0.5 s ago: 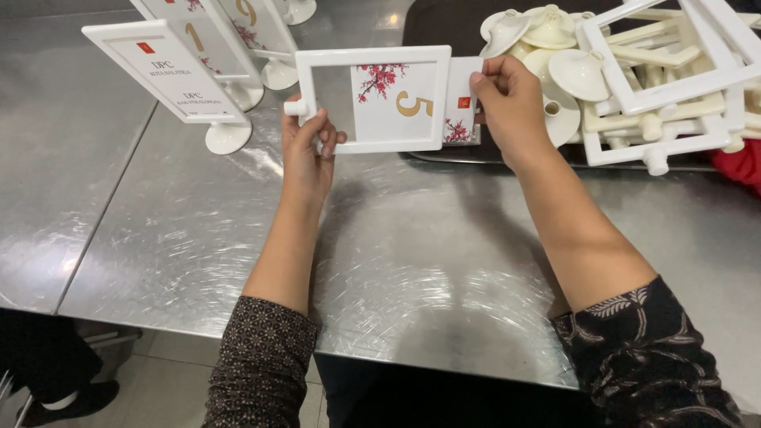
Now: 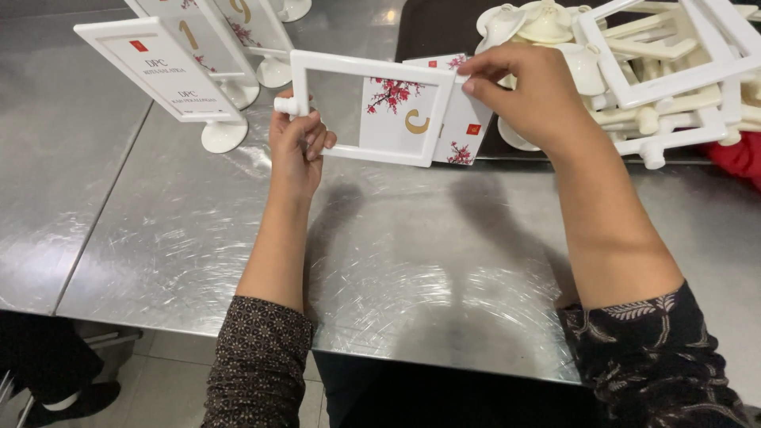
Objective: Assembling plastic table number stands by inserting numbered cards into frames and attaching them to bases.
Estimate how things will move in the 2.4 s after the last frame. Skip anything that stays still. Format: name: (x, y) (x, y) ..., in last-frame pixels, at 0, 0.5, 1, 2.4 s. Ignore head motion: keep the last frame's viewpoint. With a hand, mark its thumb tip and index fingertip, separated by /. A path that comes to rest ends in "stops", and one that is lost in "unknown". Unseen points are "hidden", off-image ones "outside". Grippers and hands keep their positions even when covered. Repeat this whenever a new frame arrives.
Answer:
white plastic sign frame: (370, 108) (273, 77) (283, 86) (328, 88)
number 5 card with pink blossoms: (426, 111) (500, 71) (465, 85) (432, 99)
left hand: (316, 118)/(305, 102) (242, 114)/(232, 103) (251, 121)/(243, 115) (290, 121)/(279, 111)
right hand: (470, 85)/(462, 75) (562, 34)/(557, 36) (495, 43)/(496, 49) (404, 48)/(399, 59)

